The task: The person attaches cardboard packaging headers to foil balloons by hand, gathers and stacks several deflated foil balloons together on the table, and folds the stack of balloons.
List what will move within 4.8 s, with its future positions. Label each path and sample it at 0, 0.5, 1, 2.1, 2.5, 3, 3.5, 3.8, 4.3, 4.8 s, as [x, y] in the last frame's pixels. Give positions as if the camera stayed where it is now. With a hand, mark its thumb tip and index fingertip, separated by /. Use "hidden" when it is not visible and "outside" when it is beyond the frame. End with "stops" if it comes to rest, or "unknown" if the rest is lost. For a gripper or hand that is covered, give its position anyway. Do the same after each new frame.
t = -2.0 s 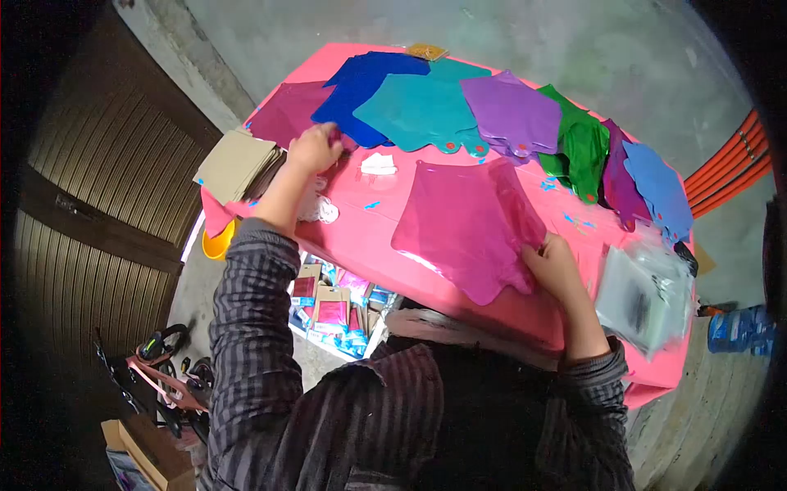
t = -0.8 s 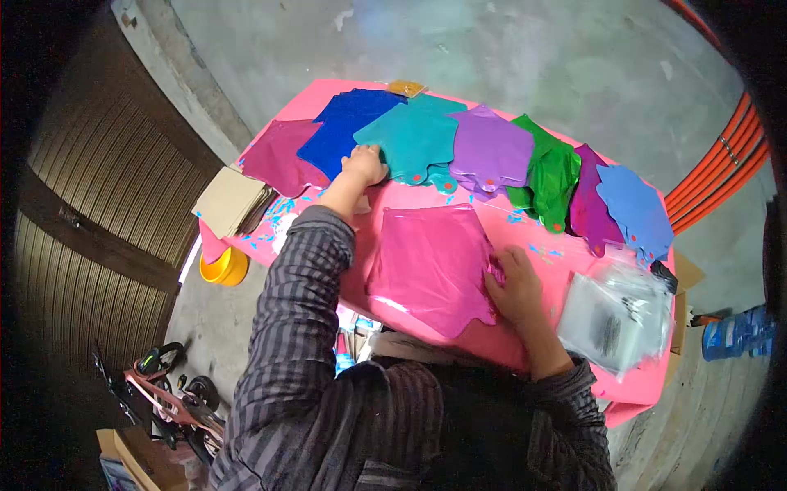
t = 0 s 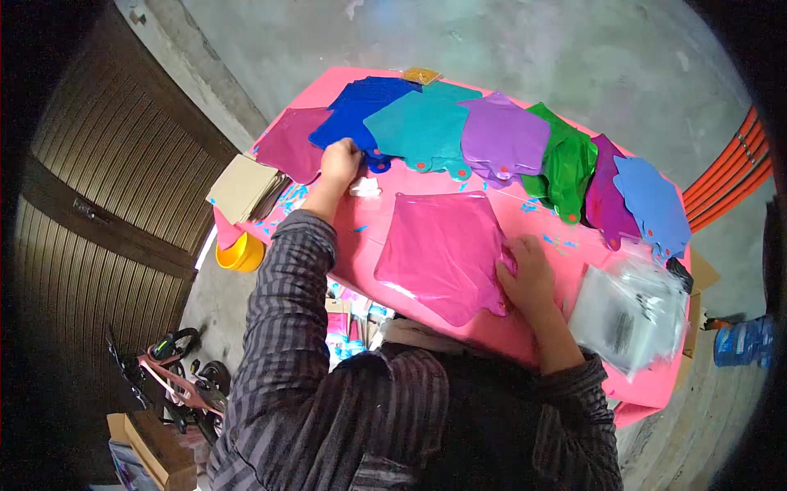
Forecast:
dark blue foil star balloon: [357, 117] [356, 118] [375, 135] [356, 120] [377, 129] [425, 112] [442, 246] [454, 253] [458, 252] [466, 251]
dark blue foil star balloon: hidden hidden hidden hidden [360, 170] [360, 134] [370, 128] stops
left hand: [358, 152]/[354, 153] [321, 88]/[319, 90] [363, 112]/[364, 103] [396, 141]/[405, 127] [353, 152]/[349, 129] [324, 139]/[313, 138] [355, 128]/[348, 117] [422, 222]/[431, 204] [413, 232]/[418, 208] [420, 243]/[421, 216]
right hand: [499, 264]/[509, 245] [500, 265]/[509, 244] [500, 264]/[508, 246] [405, 183]/[409, 141] [417, 153]/[411, 144] [481, 134]/[483, 123] [511, 276]/[504, 263] [512, 294]/[503, 278] [500, 301]/[515, 269] [517, 291]/[521, 270]

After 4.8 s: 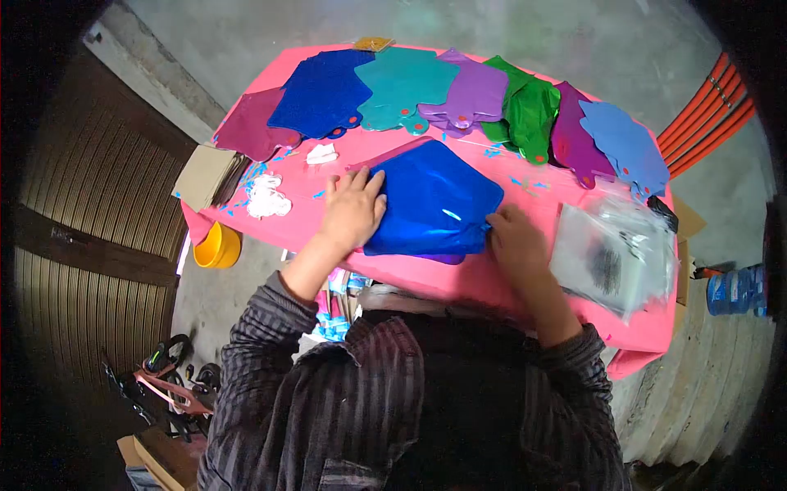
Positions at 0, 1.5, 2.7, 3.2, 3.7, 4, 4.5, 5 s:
dark blue foil star balloon: [430, 203] [432, 208] [418, 218] stops
teal foil star balloon: [403, 88] [403, 88] [405, 79] [419, 76] [453, 140] [449, 163] [448, 181] [465, 153]
teal foil star balloon: hidden hidden hidden hidden hidden hidden [448, 127] [364, 104]
left hand: [381, 199]/[379, 172] [391, 196]/[381, 163] [389, 116]/[385, 114] [403, 87]/[398, 79] [432, 148]/[427, 136] [437, 181]/[441, 156] [417, 142]/[400, 141] [338, 82]/[342, 86]
right hand: [489, 237]/[491, 215] [480, 239]/[493, 219] [456, 228]/[463, 207] [457, 225]/[464, 201] [474, 183]/[488, 155] [469, 173]/[470, 166] [499, 161]/[491, 161] [591, 194]/[589, 185]

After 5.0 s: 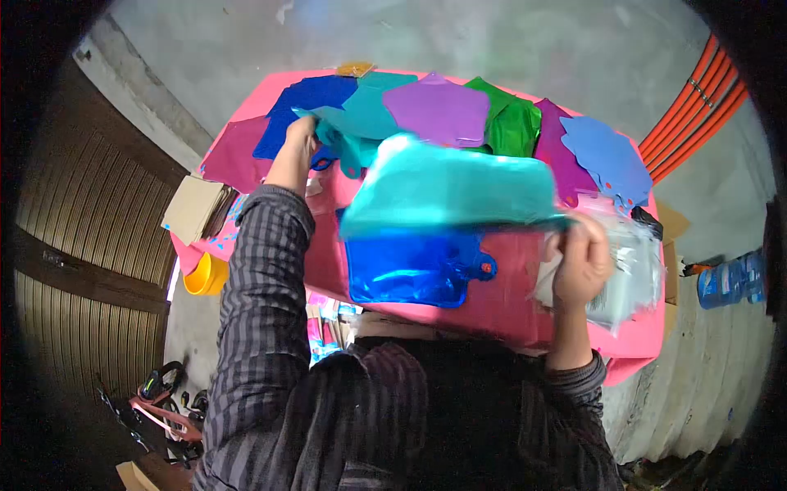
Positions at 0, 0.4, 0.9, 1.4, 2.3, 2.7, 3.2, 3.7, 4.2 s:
teal foil star balloon: [449, 190] [443, 247] [443, 241] [456, 240] [424, 228] [417, 239] [420, 241] [426, 236] [418, 245]
teal foil star balloon: [348, 133] [364, 104] [370, 119] stops
left hand: [322, 111]/[325, 115] [324, 110]/[325, 111] [315, 144]/[317, 143] [238, 244]/[234, 227] [349, 255]/[353, 245] [346, 275]/[350, 261] [336, 279]/[343, 245] [302, 212]/[300, 195] [314, 198]/[314, 188]
right hand: [573, 222]/[571, 213] [537, 216]/[532, 206] [507, 197]/[521, 193] [501, 219]/[508, 217] [492, 278]/[489, 270] [490, 294]/[488, 256] [486, 279]/[488, 232] [475, 265]/[472, 230] [342, 200]/[344, 188]

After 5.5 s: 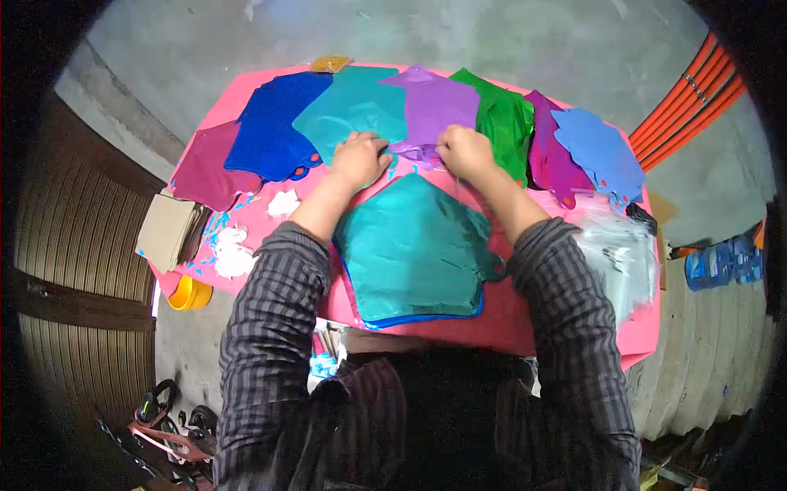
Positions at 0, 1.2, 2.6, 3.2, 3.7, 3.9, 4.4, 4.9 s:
lavender foil star balloon: [437, 108] [425, 63] [405, 249] [442, 311] stops
green foil star balloon: [505, 125] [505, 125] [505, 125] [505, 122] [550, 91] [576, 82] [418, 235] [413, 245]
left hand: [388, 158]/[384, 140] [363, 5]/[375, 10] [458, 318]/[461, 285] [405, 277]/[405, 245] [405, 278]/[404, 246] [406, 278]/[404, 246] [379, 256]/[368, 223] [365, 309]/[379, 277]
right hand: [439, 149]/[447, 148] [421, 168]/[430, 144] [455, 234]/[476, 238] [486, 163]/[498, 158] [578, 84]/[569, 91] [603, 71]/[591, 71] [479, 270]/[469, 260] [485, 303]/[480, 284]

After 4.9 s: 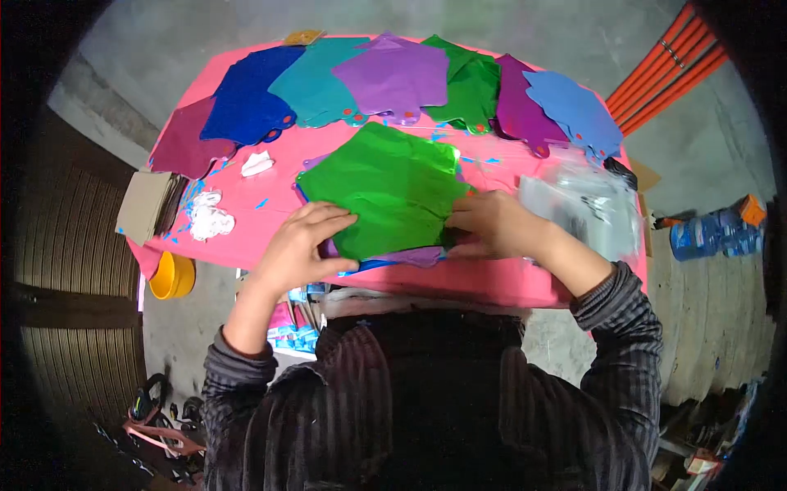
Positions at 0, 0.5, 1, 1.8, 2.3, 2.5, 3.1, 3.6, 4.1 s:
green foil star balloon: [384, 190] [402, 179] stops
magenta foil star balloon: [520, 108] [520, 108] [520, 108] [520, 108] [513, 93] [535, 108] [509, 89] stops
left hand: [336, 256]/[349, 221] [364, 225]/[367, 196] [361, 224]/[364, 197] unknown
right hand: [461, 246]/[454, 226] [484, 176]/[487, 156] [513, 124]/[523, 121] [497, 112]/[511, 92] [521, 105]/[526, 99] [558, 87]/[562, 91] [511, 132]/[518, 126] [515, 132]/[524, 133] [513, 130]/[530, 131]

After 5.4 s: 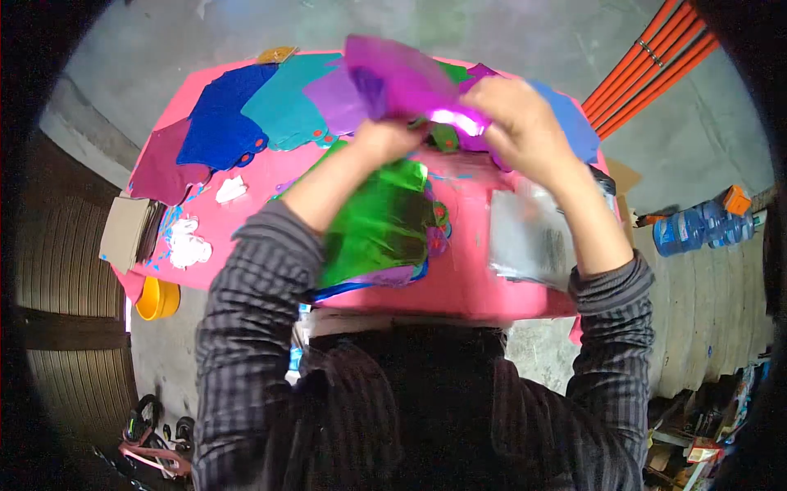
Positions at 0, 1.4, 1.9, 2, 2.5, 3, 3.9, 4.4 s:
magenta foil star balloon: [408, 83] [360, 222] stops
light blue foil star balloon: [569, 120] [549, 111] [548, 112] [548, 113] [548, 113] [550, 113] [541, 112] [553, 114]
left hand: [426, 125]/[426, 104] [308, 249]/[305, 227] stops
right hand: [484, 119]/[468, 97] [546, 139]/[547, 130] [553, 145]/[555, 146] [556, 148]/[559, 147] [553, 149]/[559, 152] [543, 142]/[545, 142] [553, 118]/[554, 121] [579, 108]/[582, 108]

